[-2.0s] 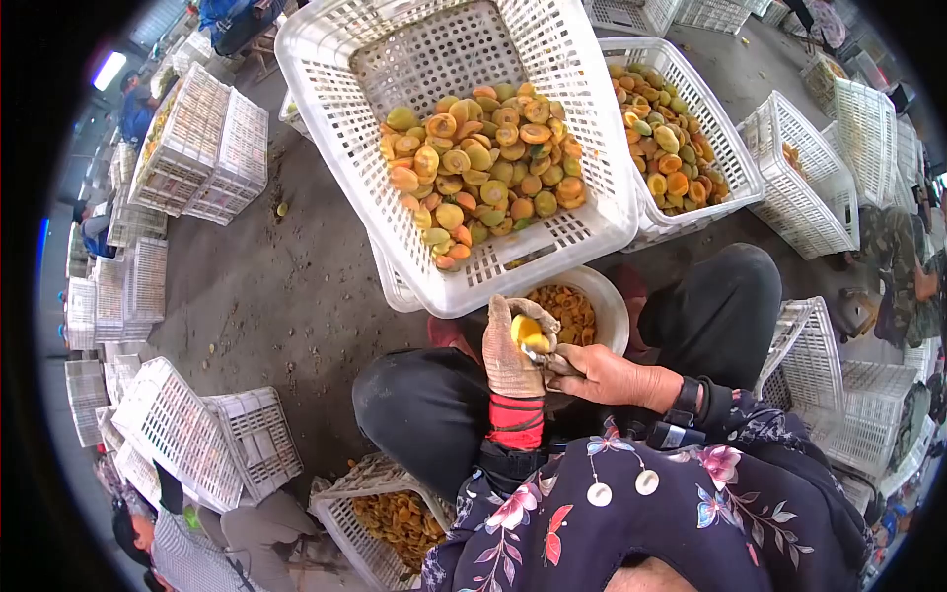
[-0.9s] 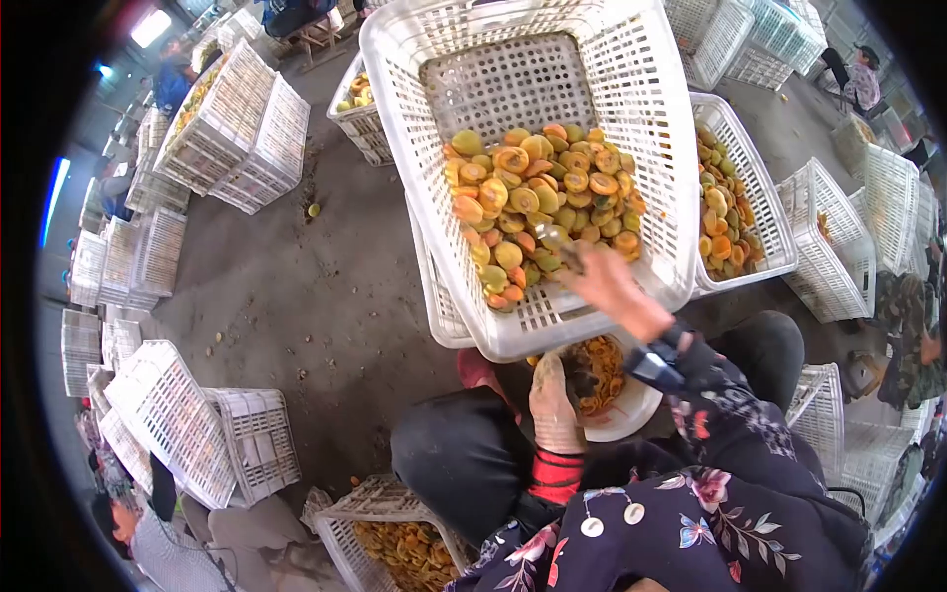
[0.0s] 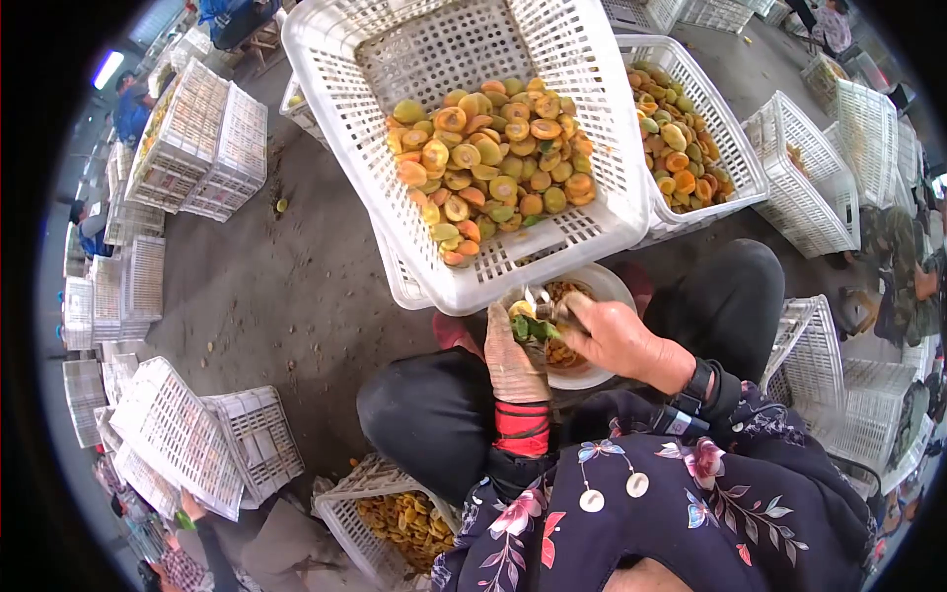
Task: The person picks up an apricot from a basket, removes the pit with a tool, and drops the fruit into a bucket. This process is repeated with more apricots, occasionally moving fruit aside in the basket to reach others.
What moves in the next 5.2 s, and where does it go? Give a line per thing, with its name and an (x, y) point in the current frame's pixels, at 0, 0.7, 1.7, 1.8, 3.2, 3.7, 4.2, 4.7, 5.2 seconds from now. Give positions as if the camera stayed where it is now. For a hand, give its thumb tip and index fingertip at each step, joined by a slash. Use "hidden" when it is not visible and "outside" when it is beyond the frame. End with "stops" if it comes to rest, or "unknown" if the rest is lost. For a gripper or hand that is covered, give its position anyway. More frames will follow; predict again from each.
metal pitting tool: (553, 309) (572, 327) (576, 348) (577, 349) (578, 364) (586, 286) (471, 220) (483, 239) (561, 323)
yellow apricot half: (522, 314) (549, 318) (555, 323) (557, 324) (516, 315) (575, 307) hidden hidden hidden
yellow-green apricot half: (444, 232) (444, 232) (444, 232) (444, 232) (444, 232) (444, 232) (444, 232) (468, 265) (525, 315)
left hand: (499, 308)/(523, 290) (516, 297)/(553, 296) (540, 294)/(558, 310) (543, 293)/(560, 311) (482, 292)/(509, 290) (539, 297)/(557, 287) (516, 321)/(504, 303) (469, 312)/(473, 293) (533, 315)/(518, 298)
right hand: (563, 333)/(571, 313) (594, 349)/(598, 333) (585, 367)/(578, 348) (588, 365)/(585, 352) (605, 380)/(601, 363) (599, 301)/(598, 284) (482, 240)/(491, 227) (477, 262)/(491, 269) (568, 343)/(583, 324)

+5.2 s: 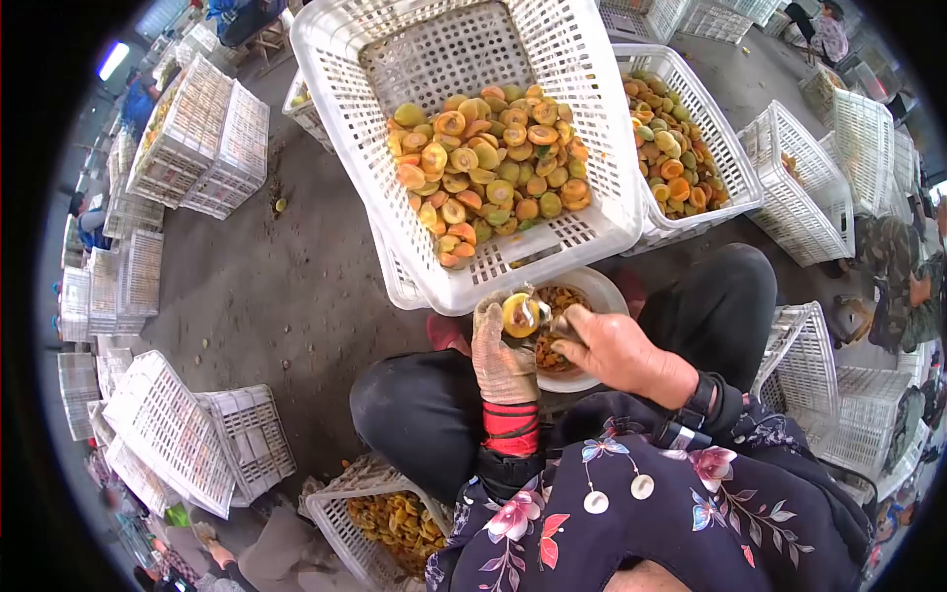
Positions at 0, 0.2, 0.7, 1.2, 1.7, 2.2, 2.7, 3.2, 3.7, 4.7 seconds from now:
metal pitting tool: (553, 323) (554, 329) (553, 340) (555, 348) (571, 354) (584, 354) (653, 215) (463, 225) (521, 239) (560, 338)
yellow-green apricot half: (518, 314) (527, 322) (530, 323) (532, 329) (547, 339) (516, 322) (629, 230) hidden hidden hidden
orange apricot half: (462, 232) (462, 232) (462, 232) (462, 232) (462, 232) (462, 232) (462, 232) (478, 249) (501, 271) (538, 317)
left hand: (526, 313)/(512, 297) (543, 315)/(521, 298) (501, 303)/(529, 306) (499, 299)/(531, 309) (533, 295)/(552, 321) (481, 296)/(510, 298) (513, 299)/(534, 293) (494, 310)/(500, 298) (472, 308)/(487, 290) (501, 302)/(530, 298)
right hand: (560, 342)/(575, 324) (570, 353)/(581, 335) (559, 359)/(568, 343) (556, 372)/(554, 350) (576, 380)/(573, 381) (599, 368)/(596, 354) (634, 238)/(639, 227) (471, 240)/(481, 230) (516, 266)/(519, 267) (558, 353)/(570, 338)

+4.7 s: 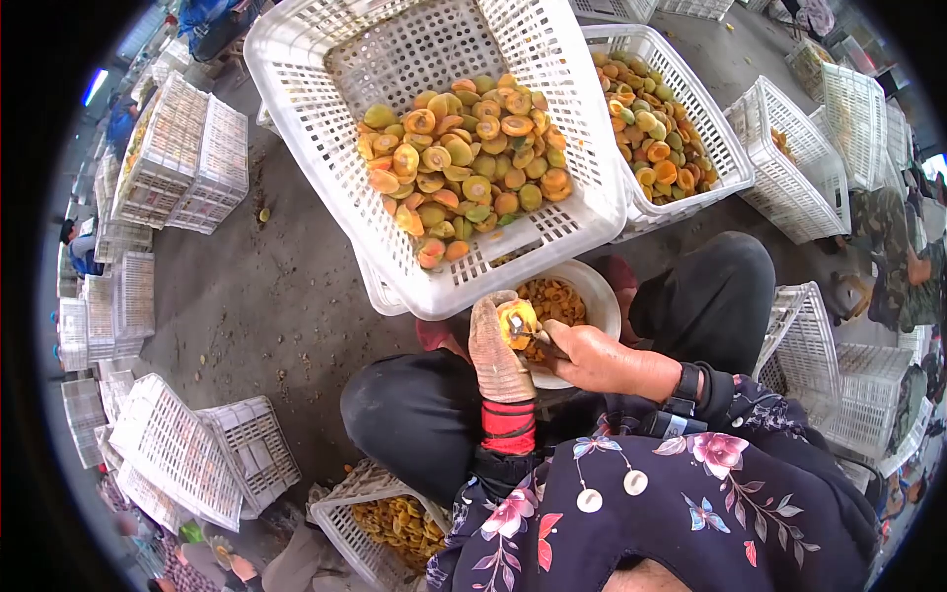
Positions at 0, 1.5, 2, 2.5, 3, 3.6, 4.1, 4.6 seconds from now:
metal pitting tool: (542, 340) (574, 343) (562, 321) (658, 158) (426, 248) (494, 329) (531, 335) (544, 343)
orange apricot half: (516, 321) (496, 322) (498, 324) (623, 162) hidden hidden hidden hidden
orange apricot half: hidden hidden hidden hidden hidden (482, 324) (505, 326) (512, 330)
left hand: (478, 307)/(509, 299) (455, 301)/(479, 295) (461, 306)/(477, 297) (483, 303)/(505, 293) (471, 324)/(461, 299) (449, 314)/(476, 300) (468, 304)/(501, 307) (481, 297)/(512, 312)
right hand: (540, 356)/(553, 339) (591, 354)/(593, 344) (580, 336)/(583, 319) (624, 185)/(632, 163) (433, 263)/(445, 254) (510, 344)/(515, 325) (551, 350)/(558, 338) (544, 367)/(540, 370)

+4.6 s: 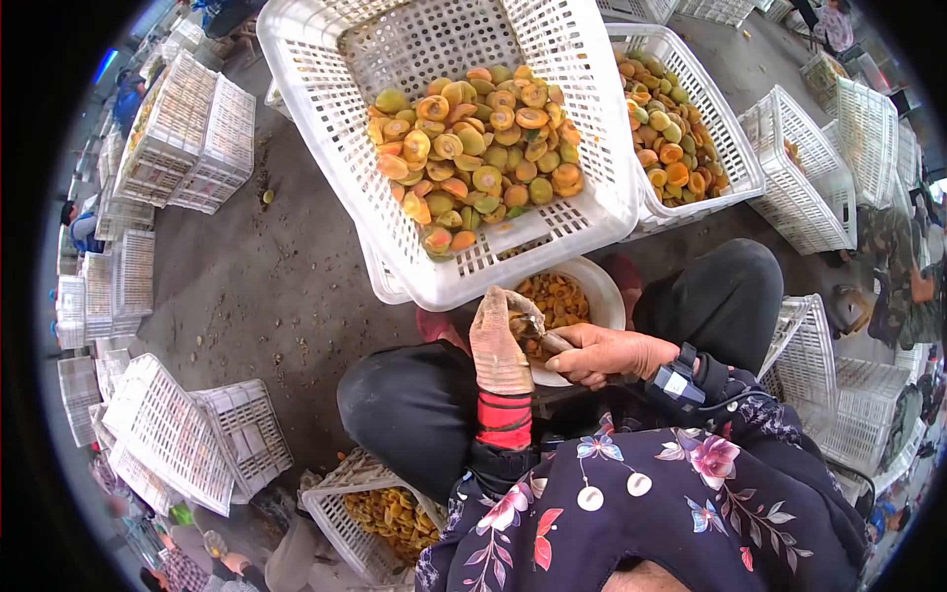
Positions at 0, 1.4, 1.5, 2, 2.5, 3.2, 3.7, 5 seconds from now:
metal pitting tool: (550, 340) (458, 232) (453, 236) (477, 257) (541, 330) (546, 345) (570, 357) (493, 206)
small orange apricot half: (463, 240) (463, 240) (458, 243) (493, 292) (515, 314) (524, 320) (510, 312) hidden
left hand: (489, 290)/(520, 307) (481, 310)/(487, 293) (476, 307)/(487, 291) (479, 306)/(474, 288) (481, 299)/(506, 290) (498, 294)/(517, 303) (482, 292)/(507, 291) (465, 308)/(469, 289)
right hand: (550, 365)/(545, 367) (472, 246)/(480, 231) (461, 247)/(469, 231) (486, 283)/(496, 286) (556, 352)/(565, 334) (541, 365)/(538, 349) (580, 374)/(581, 364) (482, 233)/(491, 233)

